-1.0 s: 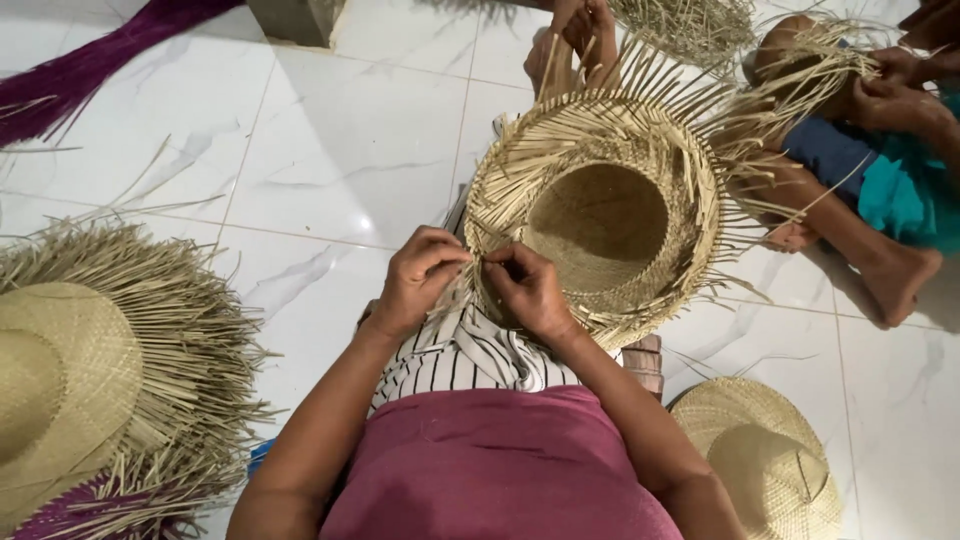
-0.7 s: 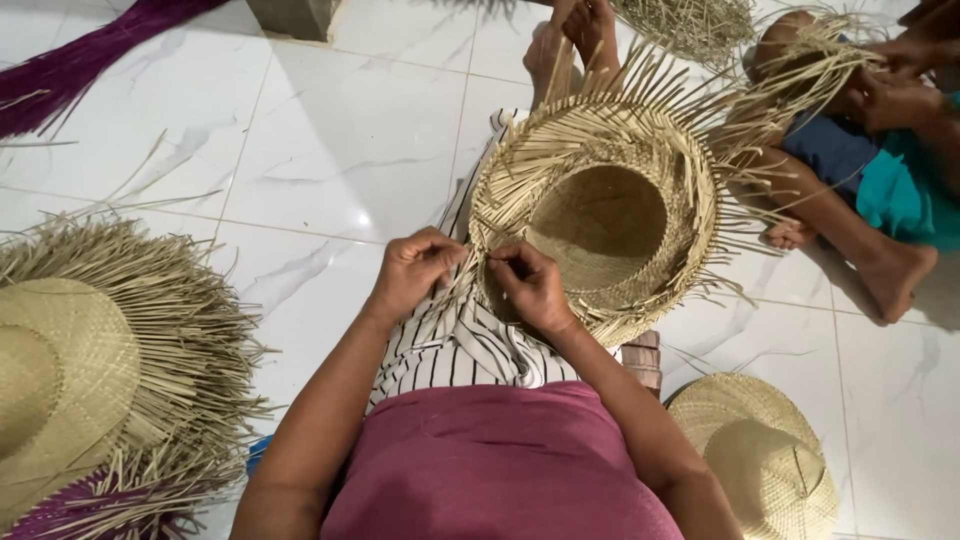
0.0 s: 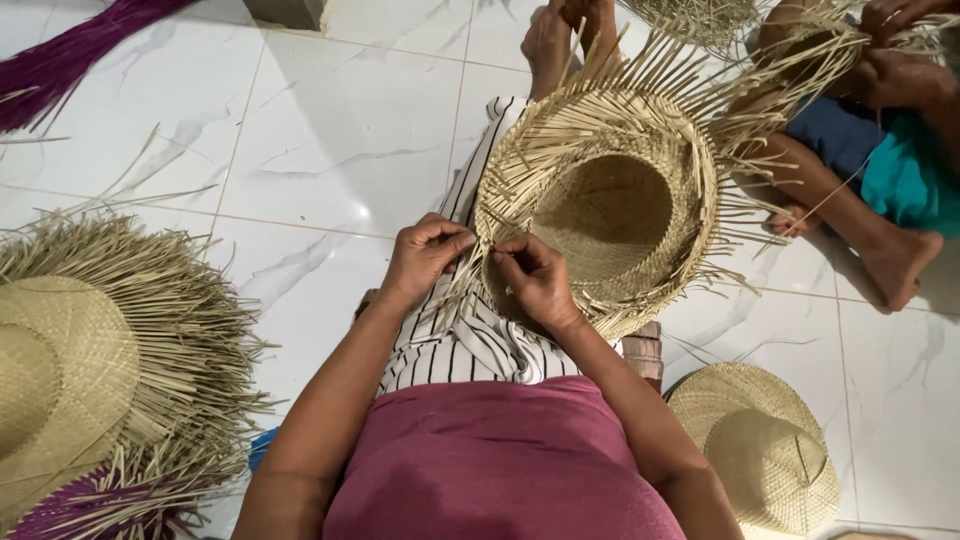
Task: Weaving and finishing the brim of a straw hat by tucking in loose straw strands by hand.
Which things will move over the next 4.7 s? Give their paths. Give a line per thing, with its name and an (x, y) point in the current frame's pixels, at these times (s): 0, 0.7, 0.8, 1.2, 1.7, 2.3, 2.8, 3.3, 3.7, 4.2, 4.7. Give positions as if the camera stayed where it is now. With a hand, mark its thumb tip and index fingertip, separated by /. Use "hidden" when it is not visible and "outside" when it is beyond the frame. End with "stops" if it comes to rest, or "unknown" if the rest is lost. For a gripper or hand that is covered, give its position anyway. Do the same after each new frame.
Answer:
left hand: (472, 236)/(468, 234) (479, 240)/(473, 237) (479, 238)/(472, 235) (478, 238)/(473, 232) (479, 246)/(471, 238) (464, 247)/(463, 230) (504, 436)/(530, 389) (477, 259)/(464, 251) (485, 223)/(486, 224) (477, 215)/(473, 210) (474, 216)/(474, 213)
right hand: (495, 257)/(497, 248) (496, 260)/(498, 249) (496, 259)/(498, 249) (495, 260)/(497, 249) (496, 262)/(498, 252) (505, 268)/(493, 250) (511, 246)/(509, 233) (513, 249)/(509, 235) (508, 253)/(494, 229) (523, 283)/(495, 251) (523, 288)/(498, 258)

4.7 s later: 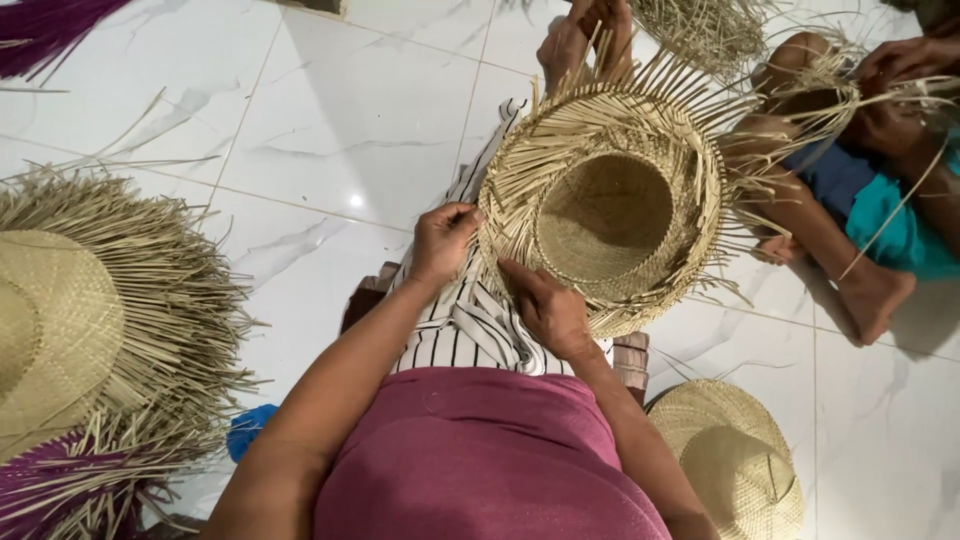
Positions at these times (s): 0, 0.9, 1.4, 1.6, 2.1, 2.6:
left hand: (481, 218)/(481, 214) (482, 237)/(488, 222) (483, 235)/(488, 222) (493, 232)/(489, 222) (496, 239)/(488, 227) (483, 241)/(489, 223)
right hand: (522, 294)/(501, 262) (534, 256)/(529, 242) (515, 266)/(510, 253) stops

